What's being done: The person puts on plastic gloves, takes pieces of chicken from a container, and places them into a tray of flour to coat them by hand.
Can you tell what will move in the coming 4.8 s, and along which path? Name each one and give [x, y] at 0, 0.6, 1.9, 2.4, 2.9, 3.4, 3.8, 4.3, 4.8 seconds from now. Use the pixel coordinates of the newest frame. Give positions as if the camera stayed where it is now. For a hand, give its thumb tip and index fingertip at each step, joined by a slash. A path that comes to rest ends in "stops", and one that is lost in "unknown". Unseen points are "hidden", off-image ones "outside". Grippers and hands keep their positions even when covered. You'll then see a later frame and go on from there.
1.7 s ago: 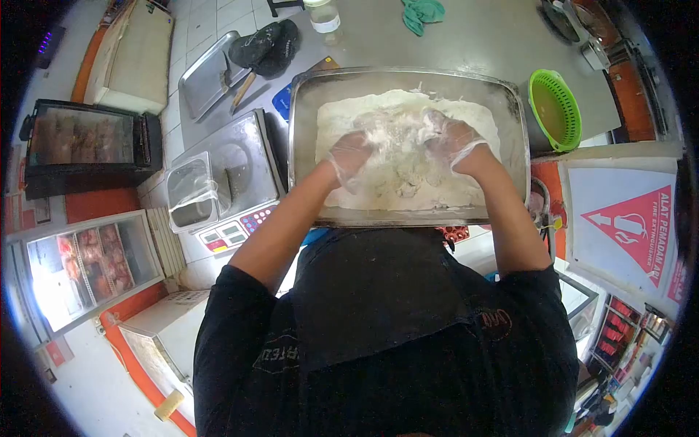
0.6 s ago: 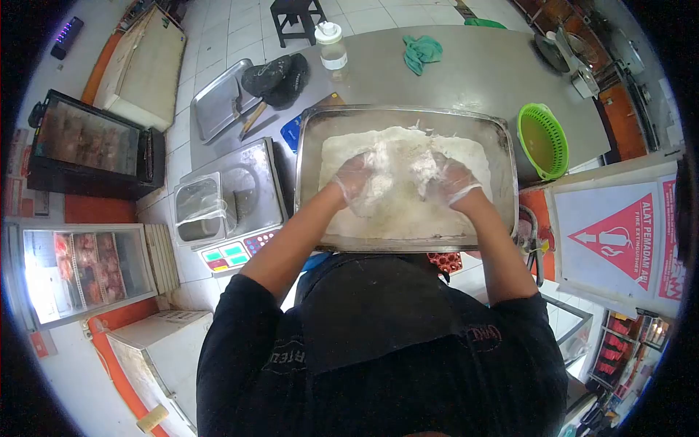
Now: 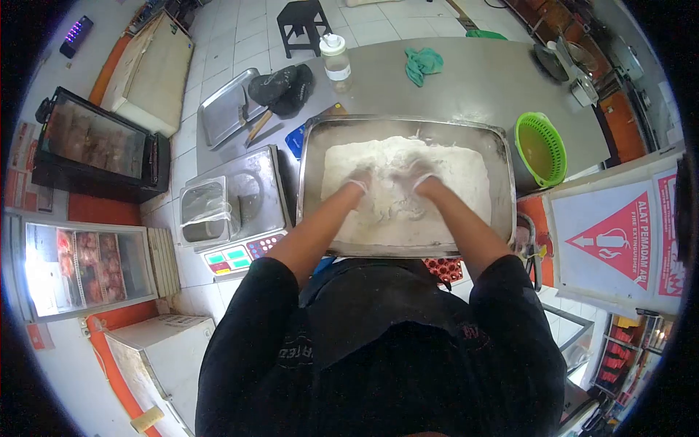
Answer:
handful of flour-coated chicken pieces: hidden hidden [443, 171] [458, 164] [468, 163] [536, 141] hidden hidden hidden
left hand: [375, 178]/[372, 175] [360, 206]/[356, 195] [344, 233]/[346, 220] stops
right hand: [396, 179]/[400, 162] [423, 184]/[424, 176] [441, 181]/[439, 170] [476, 168]/[469, 154] [482, 165]/[478, 143] [536, 142]/[542, 127] [518, 119]/[528, 115] [392, 225]/[385, 195] [415, 188]/[413, 176]

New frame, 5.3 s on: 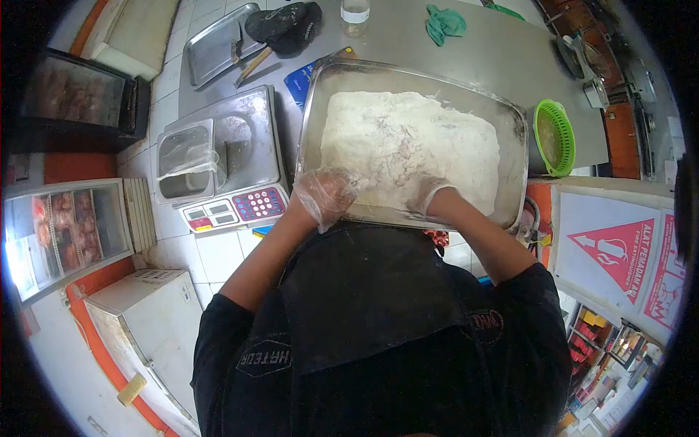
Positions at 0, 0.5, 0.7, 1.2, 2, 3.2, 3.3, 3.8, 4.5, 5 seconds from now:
handful of flour-coated chicken pieces: [432, 147] [421, 151] [407, 157] [438, 147] [432, 155] [477, 150] [479, 152] [523, 127] [546, 127] [547, 128]
right hand: [407, 202]/[422, 189] [429, 160]/[421, 141] [408, 170]/[405, 144] [430, 155]/[429, 140] [424, 170]/[432, 145] [475, 156]/[473, 147] [476, 160]/[472, 154] [530, 140]/[533, 129] [545, 120]/[550, 122] [545, 122]/[558, 125]

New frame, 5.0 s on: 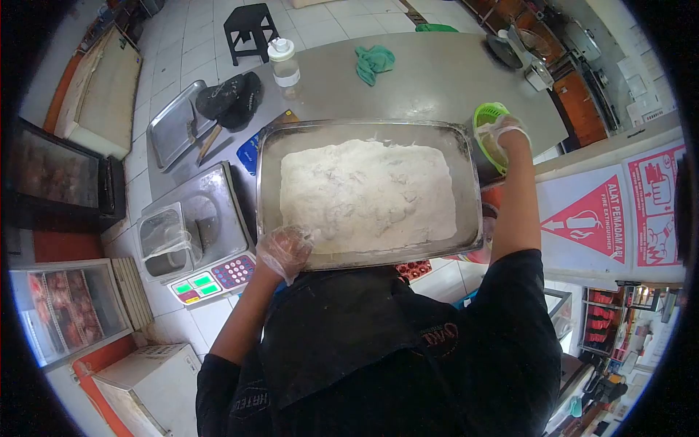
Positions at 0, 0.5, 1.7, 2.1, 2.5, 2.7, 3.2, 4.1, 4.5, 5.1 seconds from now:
left hand: [307, 244]/[301, 236] [307, 246]/[299, 235] [307, 245]/[303, 232] [307, 246]/[303, 234] [306, 245]/[303, 232] [307, 245]/[302, 232] [306, 245]/[301, 233] [321, 230]/[317, 228] [338, 218]/[334, 220] [315, 247]/[308, 235]
right hand: [484, 128]/[498, 125] [415, 194]/[424, 184] [415, 201]/[418, 194] [412, 200]/[416, 190] [429, 210]/[430, 204] [426, 213]/[428, 208] [441, 186]/[443, 177] [345, 229]/[349, 210] [369, 198]/[371, 191] [381, 205]/[380, 197]

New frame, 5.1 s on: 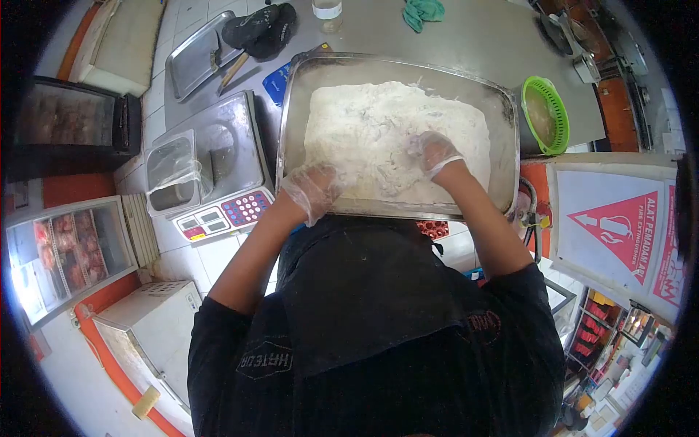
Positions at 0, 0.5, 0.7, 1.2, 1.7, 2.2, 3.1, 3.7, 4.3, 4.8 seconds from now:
handful of flour-coated chicken pieces: hidden hidden [413, 145] [432, 145] [430, 167] [425, 165] [428, 185] [452, 165] [534, 117] hidden
right hand: [415, 156]/[416, 147] [404, 164]/[406, 154] [415, 152]/[410, 143] [431, 152]/[428, 144] [430, 174]/[432, 170] [430, 171]/[434, 166] [431, 198]/[416, 187] [455, 170]/[449, 162] [534, 114]/[533, 111] [542, 99]/[547, 89]

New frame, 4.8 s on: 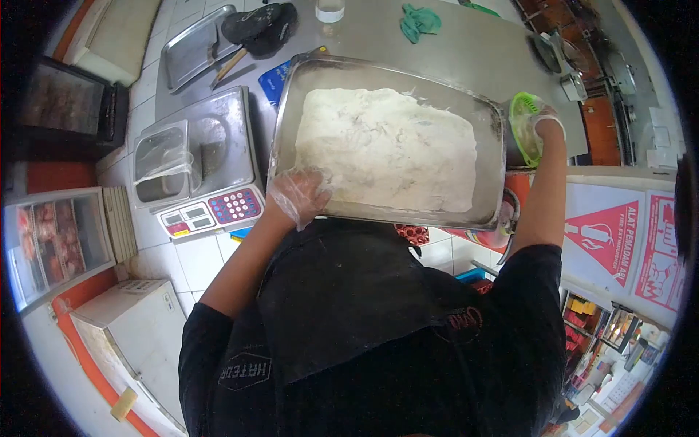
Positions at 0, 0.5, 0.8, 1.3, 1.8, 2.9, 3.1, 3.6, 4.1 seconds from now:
handful of flour-coated chicken pieces: hidden hidden hidden [410, 116] [393, 142] [529, 125] hidden hidden hidden
right hand: [529, 114]/[535, 105] [378, 140]/[378, 120] [370, 142]/[369, 134] [401, 123]/[409, 115] [392, 148]/[398, 138] [528, 121]/[532, 125] [504, 111]/[511, 106] [392, 131]/[395, 128] [366, 140]/[369, 136]

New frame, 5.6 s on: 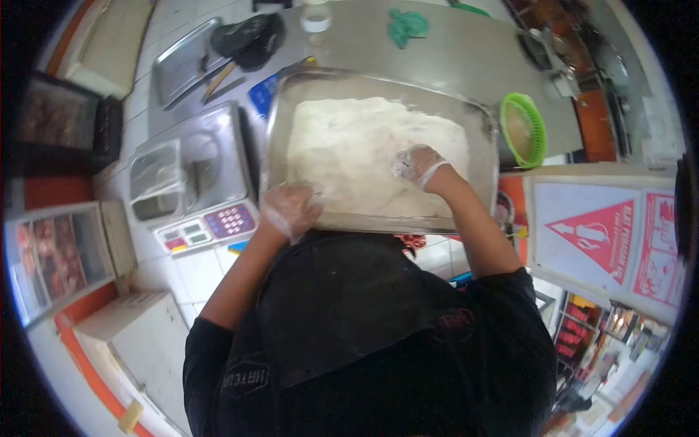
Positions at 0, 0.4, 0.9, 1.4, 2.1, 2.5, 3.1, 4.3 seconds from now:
handful of flour-coated chicken pieces: [404, 165] [519, 125] hidden hidden hidden hidden hidden hidden
handful of flour-coated chicken pieces: hidden hidden hidden hidden hidden [409, 179] [398, 181] [427, 169]
right hand: [401, 174]/[399, 167] [512, 124]/[519, 125] [422, 139]/[430, 137] [416, 170]/[420, 166] [394, 201]/[402, 197] [407, 181]/[408, 180] [392, 191]/[399, 183] [423, 175]/[421, 170]

